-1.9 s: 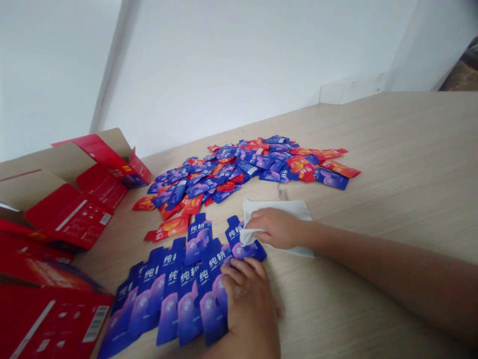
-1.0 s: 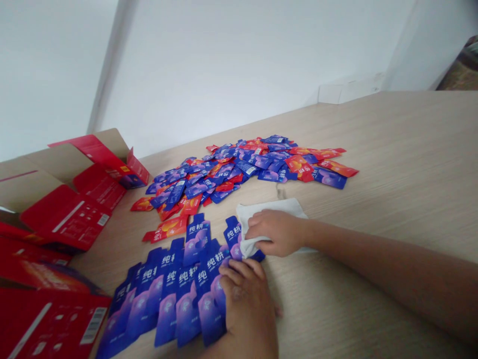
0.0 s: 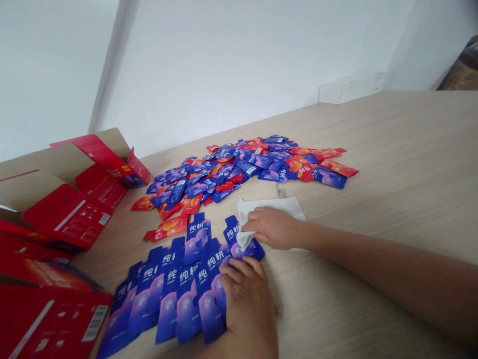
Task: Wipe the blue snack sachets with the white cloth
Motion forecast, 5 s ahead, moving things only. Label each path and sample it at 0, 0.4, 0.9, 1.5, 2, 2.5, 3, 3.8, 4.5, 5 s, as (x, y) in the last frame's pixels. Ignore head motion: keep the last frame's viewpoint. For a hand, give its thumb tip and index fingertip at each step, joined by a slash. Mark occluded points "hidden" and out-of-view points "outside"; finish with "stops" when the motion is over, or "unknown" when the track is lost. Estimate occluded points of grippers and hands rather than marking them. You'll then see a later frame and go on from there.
white cloth: (271, 221) (270, 220) (269, 220) (271, 220) (273, 219) (272, 217) (272, 219) (259, 222) stops
left hand: (260, 298)/(244, 260) (256, 294)/(244, 261) (259, 293)/(244, 261) (260, 295)/(244, 261) (260, 287)/(244, 261) (262, 293)/(245, 261) (259, 295)/(244, 261) (258, 287)/(247, 262) (258, 295)/(245, 263) (264, 301)/(245, 262)
right hand: (252, 238)/(248, 238) (256, 241)/(254, 242) (258, 243)/(255, 244) (256, 242)/(256, 242) (255, 240)/(255, 238) (250, 224)/(242, 219) (255, 233)/(248, 232) (238, 227)/(233, 225) (240, 241)/(234, 238) (242, 243)/(236, 240)

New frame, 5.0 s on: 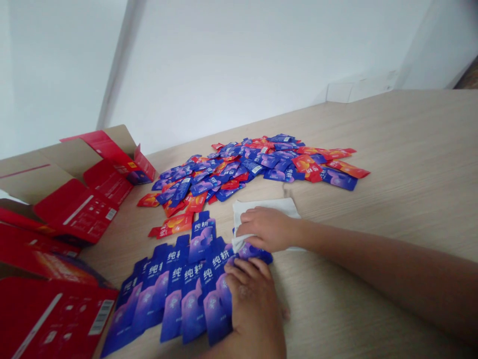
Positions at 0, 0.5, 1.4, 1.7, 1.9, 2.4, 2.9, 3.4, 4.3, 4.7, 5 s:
left hand: (269, 303)/(250, 262) (265, 296)/(249, 262) (272, 292)/(249, 262) (267, 289)/(249, 261) (272, 296)/(248, 262) (271, 297)/(249, 263) (273, 299)/(250, 262) (267, 287)/(249, 262) (275, 299)/(250, 263) (260, 285)/(247, 263) (264, 287)/(248, 262)

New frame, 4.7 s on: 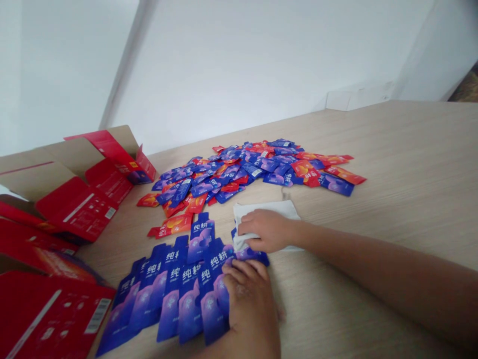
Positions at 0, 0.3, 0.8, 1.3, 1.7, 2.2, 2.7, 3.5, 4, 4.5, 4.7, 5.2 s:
left hand: (257, 288)/(245, 265) (261, 290)/(245, 264) (263, 301)/(246, 264) (263, 298)/(246, 264) (258, 290)/(246, 263) (262, 299)/(246, 264) (258, 293)/(246, 264) (261, 294)/(245, 265) (264, 295)/(246, 265) (266, 303)/(246, 264) stops
right hand: (249, 246)/(244, 241) (247, 239)/(247, 237) (248, 246)/(244, 242) (247, 232)/(246, 228) (249, 252)/(246, 248) (245, 252)/(243, 248) (245, 248)/(242, 243) (246, 247)/(245, 242) (246, 249)/(245, 245) (247, 249)/(245, 244) (247, 236)/(246, 231) (247, 236)/(246, 232)

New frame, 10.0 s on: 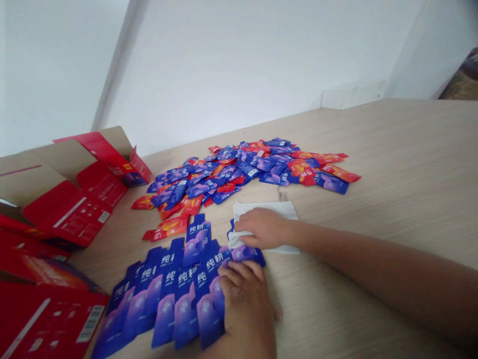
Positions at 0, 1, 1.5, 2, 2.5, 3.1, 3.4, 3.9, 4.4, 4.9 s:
right hand: (242, 241)/(242, 236) (242, 240)/(241, 235) (241, 242)/(241, 236) (242, 251)/(240, 245) (242, 255)/(240, 248) (242, 238)/(242, 233) (242, 253)/(240, 246) (240, 249)/(239, 243) (240, 243)/(240, 237) (241, 240)/(241, 235)

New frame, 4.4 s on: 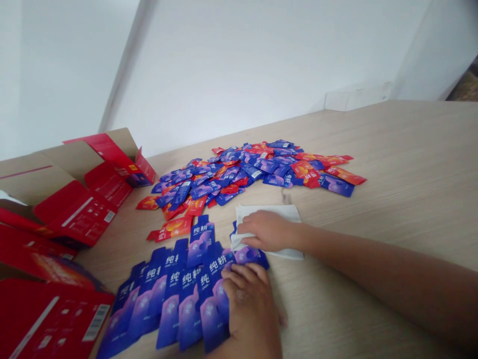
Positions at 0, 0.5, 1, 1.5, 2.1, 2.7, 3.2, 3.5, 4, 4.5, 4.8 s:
left hand: (262, 294)/(245, 269) (266, 304)/(246, 268) (265, 303)/(246, 268) (266, 303)/(245, 269) (268, 305)/(246, 268) (264, 302)/(246, 268) (261, 298)/(245, 268) (257, 296)/(246, 269) (263, 304)/(245, 269) (262, 301)/(246, 268) (265, 304)/(246, 268)
right hand: (244, 244)/(244, 239) (245, 242)/(245, 237) (247, 237)/(246, 233) (247, 236)/(246, 231) (246, 242)/(246, 236) (243, 258)/(241, 251) (242, 256)/(240, 249) (246, 241)/(245, 236) (245, 253)/(244, 246) (244, 256)/(242, 249) (247, 238)/(246, 233)

